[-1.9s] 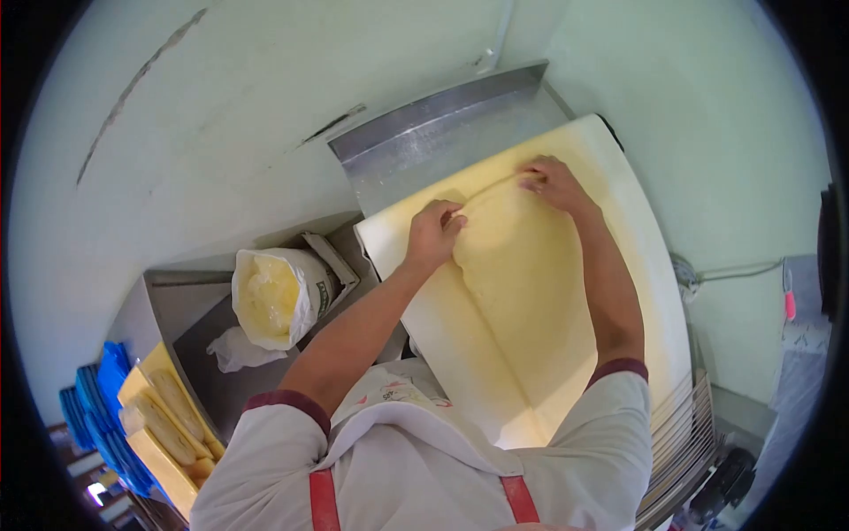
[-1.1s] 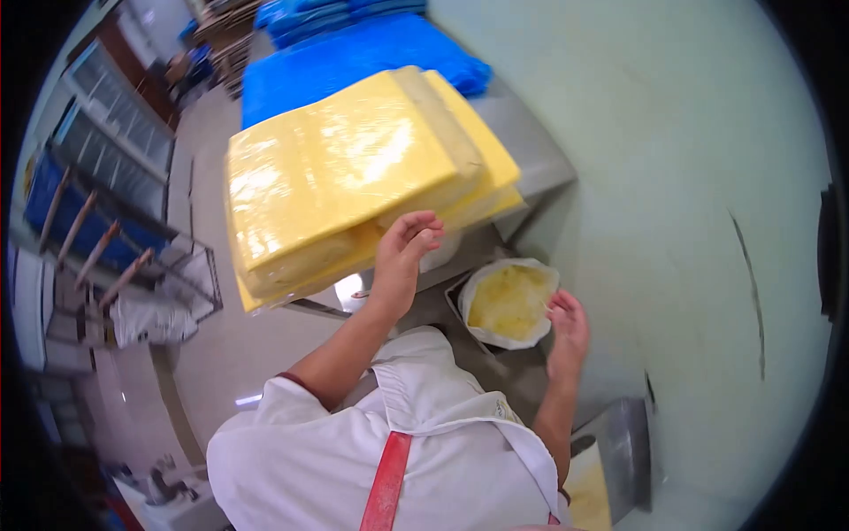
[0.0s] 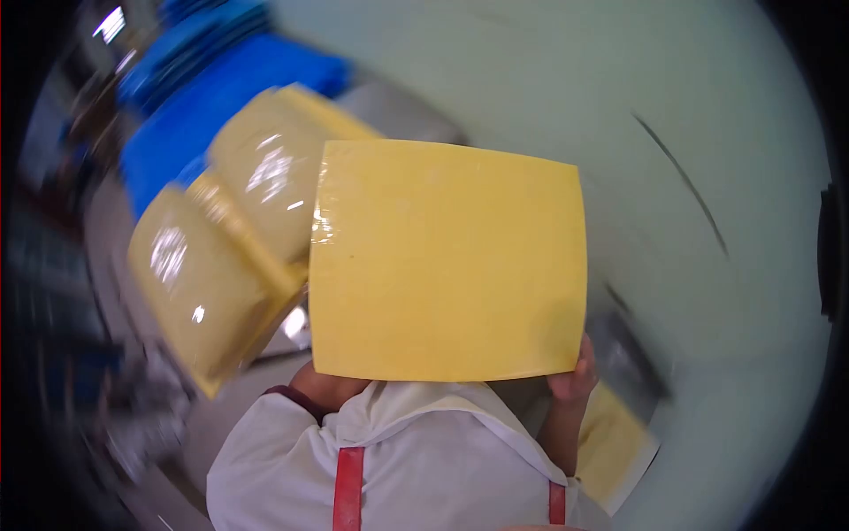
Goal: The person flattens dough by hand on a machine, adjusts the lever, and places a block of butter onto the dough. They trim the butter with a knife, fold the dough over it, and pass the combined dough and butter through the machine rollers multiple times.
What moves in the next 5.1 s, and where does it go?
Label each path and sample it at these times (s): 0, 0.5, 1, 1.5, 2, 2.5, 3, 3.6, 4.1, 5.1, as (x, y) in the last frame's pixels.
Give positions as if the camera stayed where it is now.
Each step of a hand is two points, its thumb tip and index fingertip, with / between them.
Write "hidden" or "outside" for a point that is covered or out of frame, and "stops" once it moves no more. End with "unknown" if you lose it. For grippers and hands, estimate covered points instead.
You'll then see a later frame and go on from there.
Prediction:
yellow butter slab: (448, 262) (596, 423) (543, 523) (542, 517) stops
clear plastic wrap: (448, 262) (599, 414) (542, 519) (540, 513) (534, 512) (534, 513) (535, 513) (545, 509) stops
left hand: (405, 273)/(436, 261) (641, 365)/(637, 379) (591, 495)/(590, 494) (589, 493)/(589, 485) (588, 490)/(587, 480) (588, 495)/(587, 490) (588, 495)/(585, 490) (600, 487)/(609, 482) outside outside
right hand: (582, 360)/(568, 314) (586, 488)/(586, 481) outside outside outside outside outside outside outside outside

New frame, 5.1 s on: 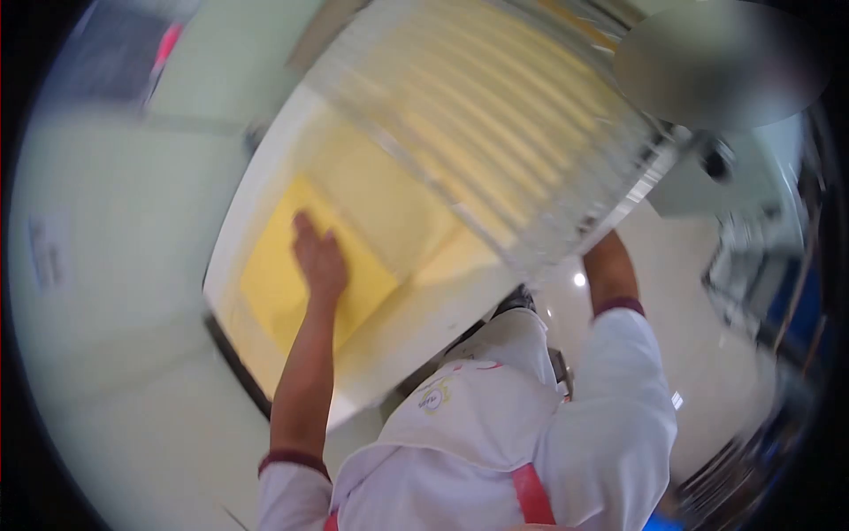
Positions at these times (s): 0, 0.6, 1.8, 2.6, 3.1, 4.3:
green-handled knife: hidden hidden (276, 237) (279, 275) (283, 279) (253, 331)
clear plastic wrap: (312, 272) (312, 272) (319, 283) (314, 289) (314, 290) (307, 293)
left hand: (328, 233)/(302, 214) (272, 336)/(253, 334) (246, 322)/(243, 323) (248, 321)/(253, 328) (245, 328)/(257, 343) (242, 340)/(246, 346)
right hand: (580, 165)/(587, 151) (672, 289)/(661, 283) (283, 247)/(282, 230) (288, 284)/(285, 272) (290, 286)/(287, 276) (259, 329)/(254, 327)

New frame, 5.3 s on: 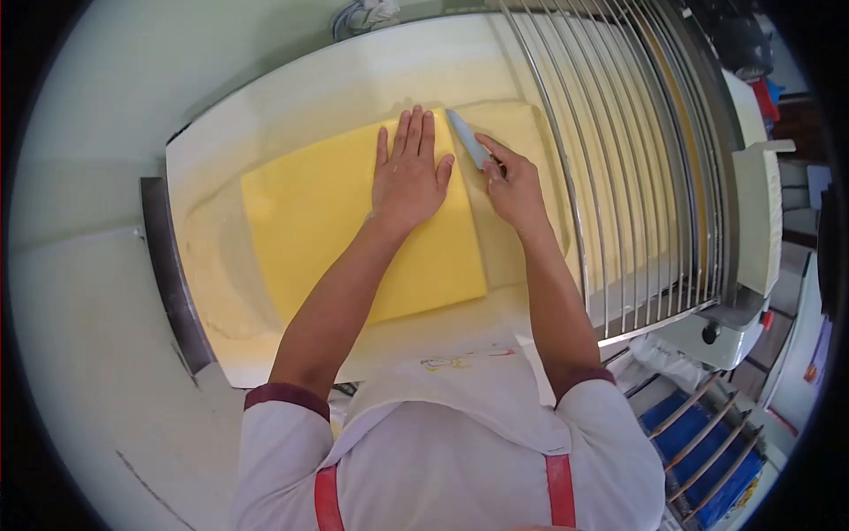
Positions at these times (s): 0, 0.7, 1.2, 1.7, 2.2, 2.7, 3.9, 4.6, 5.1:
yellow butter slab: (367, 219) (367, 219) (367, 219) (367, 219) (367, 219) (367, 219) (367, 219) (338, 229) (424, 164)
green-handled knife: (482, 157) (482, 200) (510, 302) (517, 133) (437, 82) stops
clear plastic wrap: (358, 222) (358, 222) (358, 222) (358, 222) (343, 233) (351, 273) (339, 207) (307, 237) (295, 227)
right hand: (488, 167)/(480, 140) (495, 207)/(487, 179) (524, 314)/(512, 289) (530, 156)/(518, 129) (420, 204)/(404, 146) (431, 272)/(416, 264) (405, 97)/(413, 94) (303, 242)/(307, 194) (455, 290)/(478, 249)

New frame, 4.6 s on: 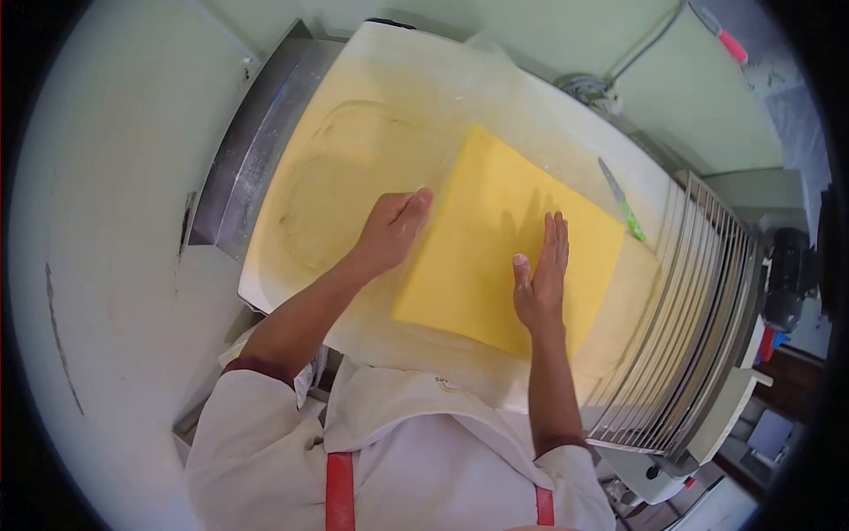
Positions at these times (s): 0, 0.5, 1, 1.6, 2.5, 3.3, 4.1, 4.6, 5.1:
yellow butter slab: (507, 248) (613, 262) (521, 254) (508, 266) (502, 240) (519, 248) (507, 244) stops
clear plastic wrap: (478, 232) (620, 277) (544, 249) (510, 278) (499, 257) (547, 278) (556, 266) (473, 215) (190, 221)
left hand: (427, 198)/(417, 226) (804, 343)/(750, 385) (665, 318)/(638, 335) (494, 185)/(487, 141) (492, 203)/(493, 161) (555, 363)/(584, 345) (640, 214)/(623, 203) (483, 79)/(493, 81) (73, 241)/(82, 216)
right hand: (517, 251)/(548, 219) (596, 361)/(605, 340) (574, 370)/(579, 357) unknown

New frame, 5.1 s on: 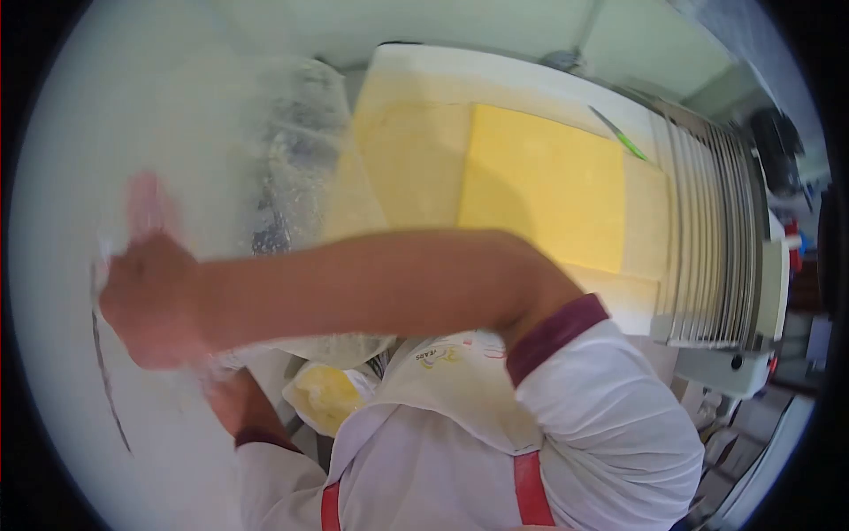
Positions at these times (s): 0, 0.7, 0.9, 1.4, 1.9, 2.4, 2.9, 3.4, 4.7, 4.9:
pale dough sheet: (531, 186) (531, 186) (531, 186) (531, 186) (531, 186) (531, 186) (567, 227) (576, 219) (544, 209) (545, 200)
green-handled knife: (620, 135) (620, 135) (620, 135) (620, 135) (620, 135) (613, 138) (608, 119) stops
clear plastic wrap: (272, 212) (334, 423) (321, 392) (328, 392) hidden hidden hidden hidden hidden hidden
left hand: (137, 234)/(149, 209) (356, 450)/(345, 450) (336, 396)/(320, 387) (324, 374)/(323, 371) (330, 158)/(321, 142) (620, 140)/(624, 133) (664, 184)/(650, 172) (675, 162)/(658, 158) (550, 123)/(540, 117) (579, 146)/(564, 118)
right hand: (157, 331)/(149, 316) (321, 320)/(314, 310) (332, 336)/(323, 325) (376, 337)/(370, 323) (631, 301)/(643, 295) (653, 272)/(655, 272) (659, 260)/(656, 259) (667, 266)/(663, 262) (550, 112)/(557, 115) (552, 107)/(555, 110)

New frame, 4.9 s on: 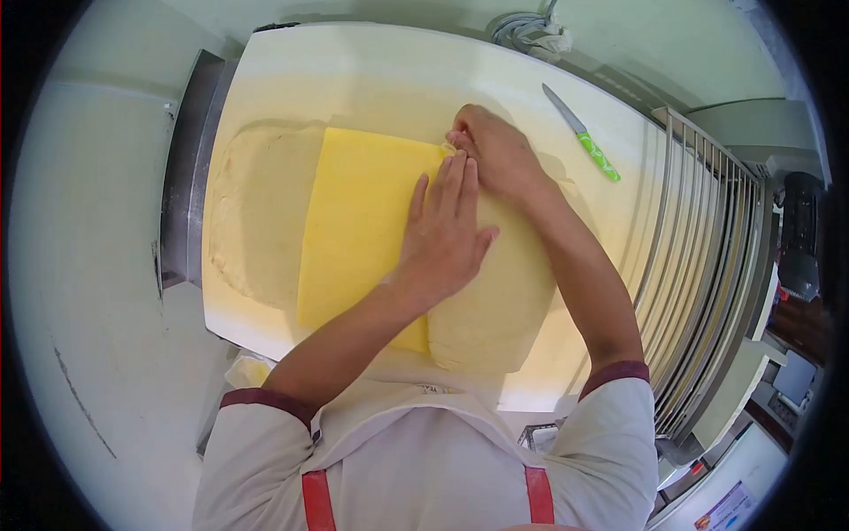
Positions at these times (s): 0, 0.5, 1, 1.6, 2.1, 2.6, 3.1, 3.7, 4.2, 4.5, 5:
pale dough sheet: (448, 252) (451, 258) (450, 254) (454, 261) (459, 259) (455, 260) (462, 258) (467, 310) (437, 317) (428, 316) (420, 315)
left hand: (485, 215)/(465, 165) (457, 142)/(454, 140) (465, 148)/(457, 146) (527, 169)/(510, 167) (536, 174)/(530, 171) (547, 174)/(542, 170) (579, 183)/(574, 184) (497, 316)/(500, 296) (447, 362)/(451, 342) (424, 366)/(421, 350) (400, 361)/(402, 363)
right hand: (460, 133)/(467, 136) (486, 160)/(464, 153) (486, 148)/(486, 147) (544, 144)/(534, 134) (547, 165)/(546, 165) (562, 174)/(561, 175) (601, 263)/(597, 250) (463, 374)/(468, 354) (471, 343)/(482, 306) unknown

